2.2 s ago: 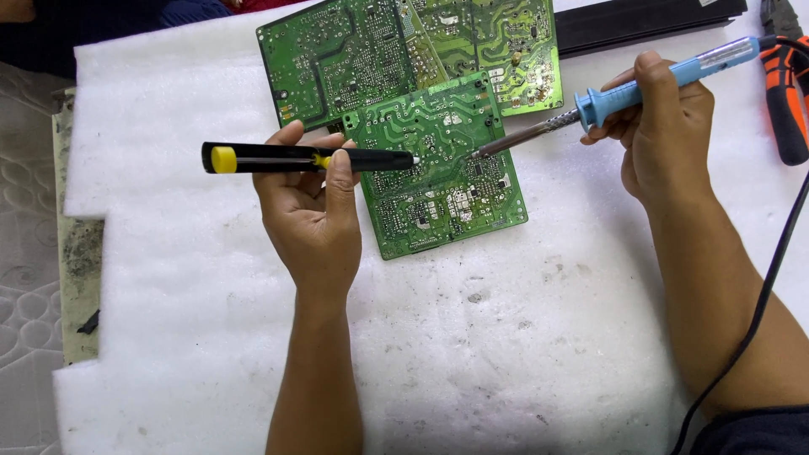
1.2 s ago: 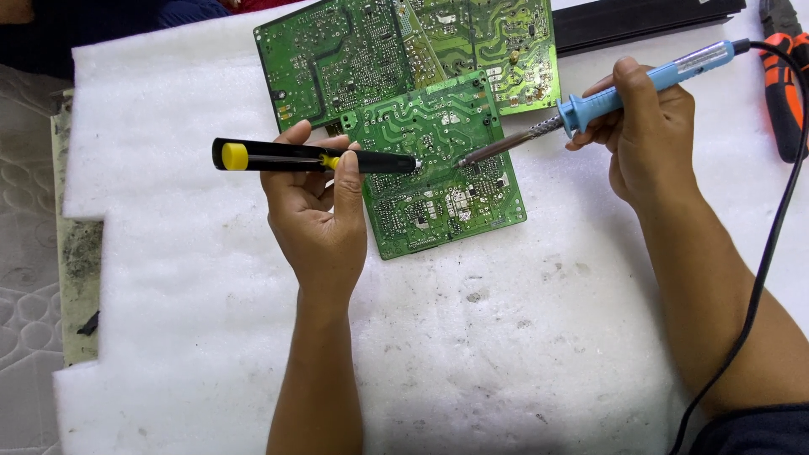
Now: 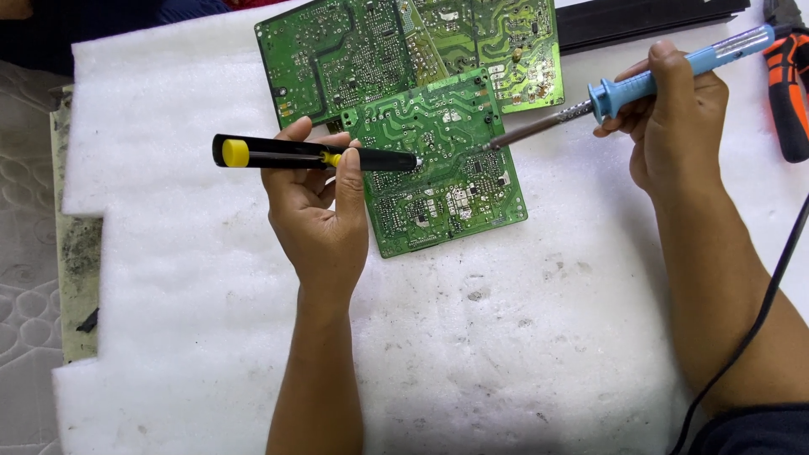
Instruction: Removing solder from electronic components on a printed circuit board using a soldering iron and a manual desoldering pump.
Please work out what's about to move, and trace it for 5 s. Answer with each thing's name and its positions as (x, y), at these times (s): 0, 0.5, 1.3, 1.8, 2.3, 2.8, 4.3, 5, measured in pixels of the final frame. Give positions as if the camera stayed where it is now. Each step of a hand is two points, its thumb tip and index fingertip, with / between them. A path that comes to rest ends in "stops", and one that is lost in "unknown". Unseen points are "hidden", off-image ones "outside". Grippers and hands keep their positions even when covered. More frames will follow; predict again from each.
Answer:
black and yellow desoldering pump: (315, 155) (316, 156) (317, 156) (317, 157) (316, 156) (268, 156) (246, 160) (240, 160)
blue-handled soldering iron: (627, 91) (617, 95) (618, 88) (597, 91) (558, 102) (539, 111) (495, 126) (492, 122)
left hand: (352, 156)/(309, 128) (352, 157)/(309, 128) (354, 157)/(309, 128) (354, 158)/(310, 128) (354, 157)/(310, 129) (306, 150)/(257, 126) (287, 149)/(230, 131) (281, 147)/(225, 131)
right hand: (657, 47)/(624, 82) (647, 49)/(614, 82) (649, 44)/(611, 79) (631, 48)/(591, 81) (587, 68)/(554, 92) (562, 80)/(534, 98) (506, 114)/(492, 113) (504, 112)/(491, 109)

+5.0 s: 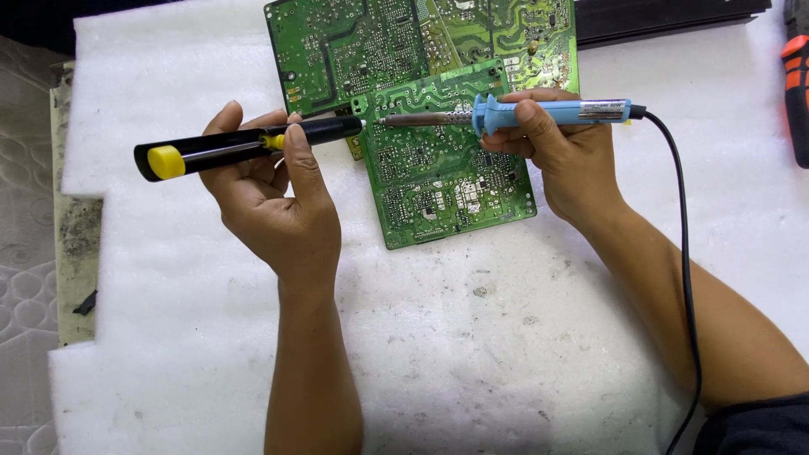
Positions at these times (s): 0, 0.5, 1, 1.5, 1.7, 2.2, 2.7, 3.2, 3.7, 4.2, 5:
black and yellow desoldering pump: (250, 144) (256, 143) (316, 142) (333, 144) (328, 144) (321, 143) (317, 143) (307, 142) stops
blue-handled soldering iron: (507, 115) (536, 143) (617, 102) (644, 92) (662, 78) (632, 83) (614, 78) (601, 77) (600, 85) (593, 95) (583, 100)
left hand: (292, 132)/(235, 112) (299, 135)/(243, 112) (352, 144)/(309, 111) (368, 148)/(328, 114) (362, 146)/(322, 114) (353, 142)/(309, 112) (352, 142)/(307, 112) (345, 140)/(297, 111) (341, 138)/(293, 111) (343, 139)/(298, 112) (346, 141)/(302, 115)
right hand: (520, 106)/(506, 102) (543, 123)/(529, 127) (636, 64)/(614, 90) (662, 51)/(634, 81) (691, 36)/(663, 65) (658, 45)/(626, 70) (646, 47)/(606, 66) (631, 47)/(593, 66) (627, 56)/(591, 71) (618, 64)/(587, 81) (606, 70)/(581, 83)

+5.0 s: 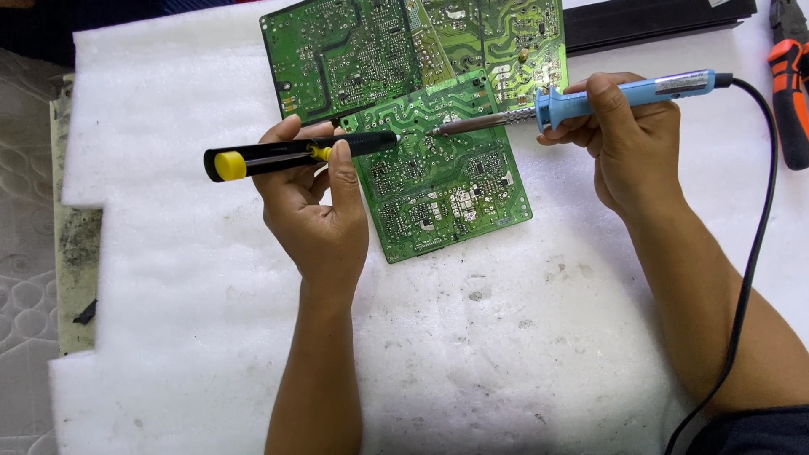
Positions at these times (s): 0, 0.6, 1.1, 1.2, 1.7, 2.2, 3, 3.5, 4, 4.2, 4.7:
black and yellow desoldering pump: (302, 152) (299, 152) (300, 152) (300, 152) (302, 152) (317, 154) (331, 155) stops
blue-handled soldering iron: (573, 106) (567, 113) (593, 106) (597, 102) (591, 106) (596, 111) (581, 125) (588, 123) (597, 123) (581, 133) (598, 115)
left hand: (340, 150)/(297, 125) (339, 149)/(295, 124) (338, 148)/(297, 124) (339, 149)/(296, 125) (340, 150)/(297, 126) (355, 154)/(316, 128) (369, 158)/(332, 128) stops
right hand: (593, 77)/(570, 90) (586, 80)/(563, 97) (615, 66)/(585, 95) (619, 63)/(591, 89) (615, 66)/(584, 95) (612, 70)/(587, 102) (591, 83)/(568, 116) (597, 81)/(576, 115) (611, 79)/(591, 113) (584, 90)/(567, 127) (611, 71)/(587, 107)

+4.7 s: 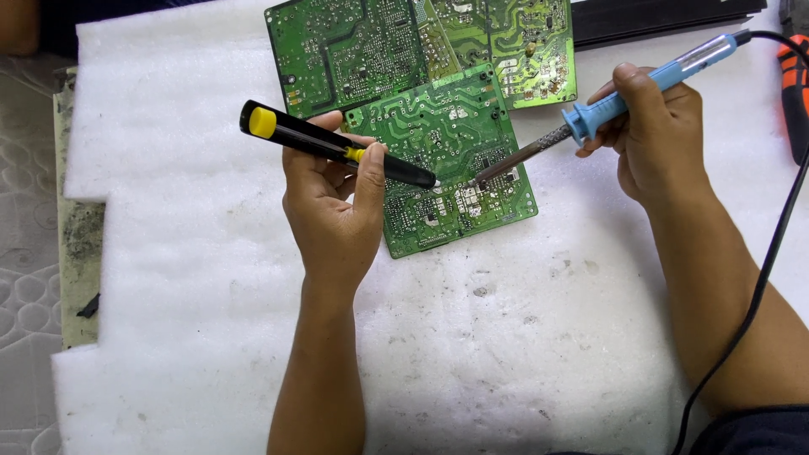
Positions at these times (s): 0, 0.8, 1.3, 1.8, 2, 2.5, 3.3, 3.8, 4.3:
black and yellow desoldering pump: (339, 148) (331, 147) (333, 147) (327, 145) (328, 145) (328, 145) (305, 146) stops
blue-handled soldering iron: (605, 110) (590, 114) (599, 121) (594, 107) (618, 93) (616, 90) (579, 92) (571, 96) (575, 106)
left hand: (376, 151)/(339, 121) (369, 150)/(329, 121) (372, 150)/(331, 121) (365, 148)/(323, 119) (365, 145)/(325, 118) (365, 148)/(324, 119) (341, 141)/(296, 118) (344, 142)/(299, 117) (337, 139)/(297, 116)
right hand: (619, 65)/(594, 102) (606, 70)/(581, 105) (608, 80)/(588, 116) (616, 66)/(583, 97) (647, 51)/(612, 83) (648, 50)/(611, 77) (611, 58)/(577, 83) (601, 62)/(569, 88) (601, 69)/(572, 92)

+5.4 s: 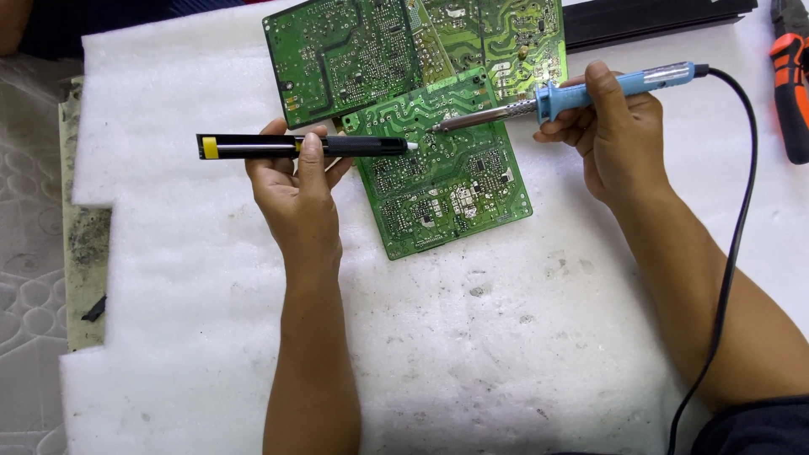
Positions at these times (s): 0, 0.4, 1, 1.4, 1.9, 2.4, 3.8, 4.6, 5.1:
blue-handled soldering iron: (565, 100) (571, 99) (579, 101) (580, 94) (559, 100) (573, 99) (576, 98) (575, 97) (593, 91)
left hand: (309, 140)/(281, 125) (306, 140)/(277, 124) (310, 141)/(275, 123) (309, 142)/(281, 124) (304, 141)/(273, 124) (314, 141)/(280, 122) (317, 142)/(286, 123) (322, 142)/(289, 120) (327, 142)/(292, 120)
right hand: (593, 65)/(563, 91) (599, 64)/(568, 86) (602, 62)/(571, 87) (607, 58)/(573, 82) (583, 66)/(552, 91) (597, 63)/(568, 87) (600, 59)/(569, 86) (598, 56)/(568, 87) (618, 49)/(586, 81)

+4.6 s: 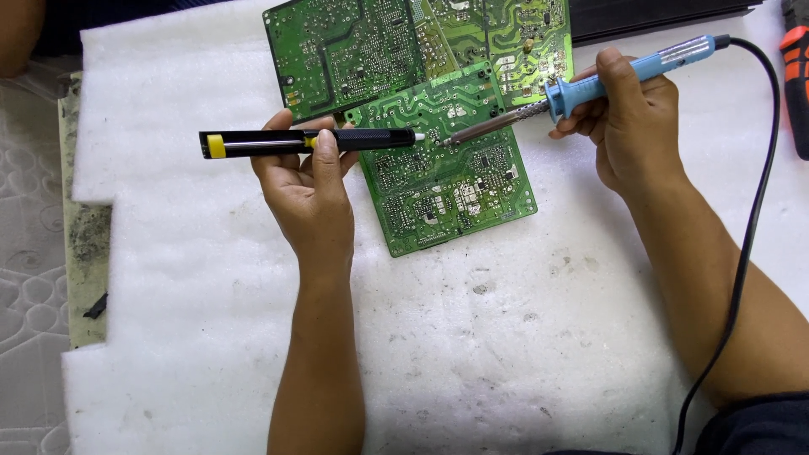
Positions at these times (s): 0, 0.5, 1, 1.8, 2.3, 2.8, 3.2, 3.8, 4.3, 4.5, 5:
blue-handled soldering iron: (582, 92) (600, 86) (591, 90) (613, 81) (603, 84) (610, 80) (597, 88) (604, 86) (596, 90) (613, 88) (585, 90)
right hand: (605, 50)/(574, 82) (626, 43)/(593, 76) (616, 47)/(584, 80) (641, 37)/(610, 72) (631, 40)/(596, 74) (641, 38)/(605, 70) (622, 45)/(586, 78) (632, 44)/(595, 75) (621, 49)/(587, 81) (636, 45)/(604, 79) (615, 51)/(578, 80)

